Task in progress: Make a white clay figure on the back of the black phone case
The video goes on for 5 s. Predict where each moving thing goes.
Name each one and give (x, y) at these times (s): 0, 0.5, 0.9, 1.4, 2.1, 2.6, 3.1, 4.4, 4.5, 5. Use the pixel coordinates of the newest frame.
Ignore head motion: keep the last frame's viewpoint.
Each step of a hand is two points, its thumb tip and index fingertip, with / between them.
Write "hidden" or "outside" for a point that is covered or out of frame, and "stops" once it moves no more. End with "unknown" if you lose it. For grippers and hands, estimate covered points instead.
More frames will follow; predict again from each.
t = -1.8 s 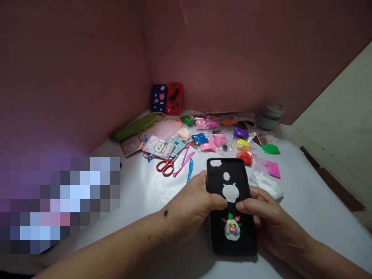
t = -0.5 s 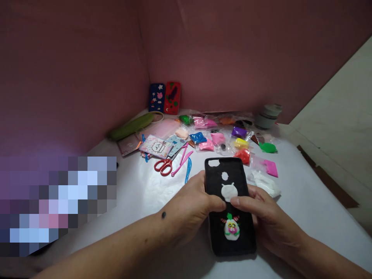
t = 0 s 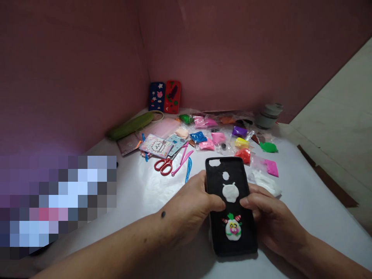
black phone case: (231, 206) (232, 211) (230, 206) (227, 197) (226, 197) (226, 196) (228, 198) (230, 200) stops
left hand: (228, 212)/(236, 184) (228, 211)/(234, 182) (225, 206)/(231, 180) (229, 200)/(231, 178) (229, 201)/(231, 180) (228, 202)/(231, 180) (225, 206)/(234, 179) (227, 202)/(232, 178) (227, 202)/(232, 178) (226, 202)/(229, 178)
right hand: (239, 202)/(232, 193) (241, 200)/(232, 191) (237, 202)/(225, 187) (233, 197)/(227, 187) (232, 199)/(224, 187) (233, 198)/(225, 186) (232, 196)/(226, 182) (233, 197)/(227, 184) (233, 197)/(226, 184) (233, 201)/(226, 186)

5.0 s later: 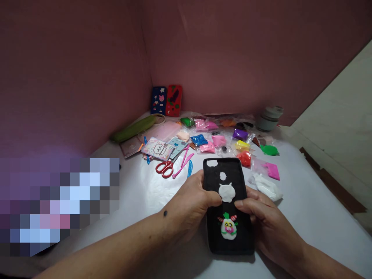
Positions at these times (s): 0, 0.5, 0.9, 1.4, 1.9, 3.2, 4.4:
black phone case: (228, 205) (227, 205) (228, 205) (227, 206) (227, 207) (229, 210) (220, 210)
left hand: (226, 205)/(228, 181) (227, 205)/(230, 180) (226, 204)/(230, 181) (226, 204)/(228, 180) (225, 204)/(225, 178) (229, 211)/(223, 171) (213, 171)/(213, 165)
right hand: (233, 204)/(225, 189) (233, 204)/(226, 192) (233, 204)/(225, 192) (233, 206)/(225, 193) (233, 205)/(225, 195) (232, 208)/(226, 199) (257, 180)/(257, 171)

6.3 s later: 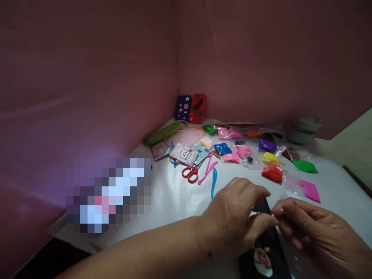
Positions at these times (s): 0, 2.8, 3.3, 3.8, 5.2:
small bit of white clay: (282, 210) (275, 214) (272, 209) hidden (289, 195)
left hand: (277, 219)/(271, 202) (280, 214)/(278, 210) (277, 213)/(275, 209) (280, 215)/(276, 215) (261, 198)/(263, 186)

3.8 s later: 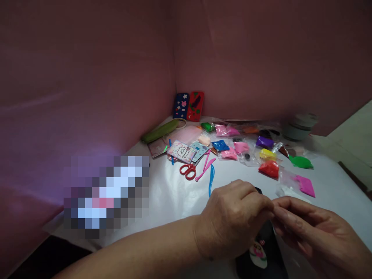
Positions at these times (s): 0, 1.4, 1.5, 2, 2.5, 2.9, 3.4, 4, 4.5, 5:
plastic bag of white clay: hidden hidden hidden (296, 199) (288, 193) (289, 206) (289, 228) (297, 240) (295, 240) (294, 239)
small bit of white clay: hidden (284, 190) (275, 199) hidden hidden hidden hidden hidden hidden hidden
left hand: (275, 209)/(270, 210) (256, 194)/(259, 182) (267, 202)/(267, 190) (266, 200)/(265, 202) (252, 188)/(254, 189) (266, 199)/(269, 199) (272, 210)/(275, 213) (284, 232)/(278, 237) (282, 224)/(277, 226) (277, 224)/(276, 227)

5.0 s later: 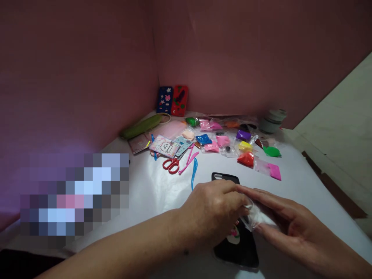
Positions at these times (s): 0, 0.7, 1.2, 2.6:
left hand: (247, 206)/(247, 209) (239, 211)/(244, 214) (246, 209)/(242, 212) (247, 207)/(242, 211)

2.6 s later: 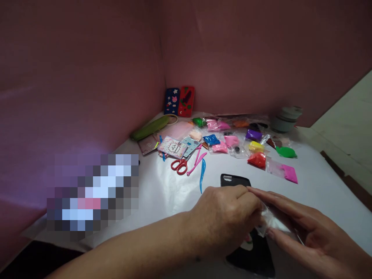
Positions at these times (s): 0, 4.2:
plastic bag of white clay: (276, 223) (312, 225)
left hand: (260, 211)/(255, 215) (218, 159)/(215, 173)
right hand: (264, 223)/(246, 193) (287, 194)/(285, 201)

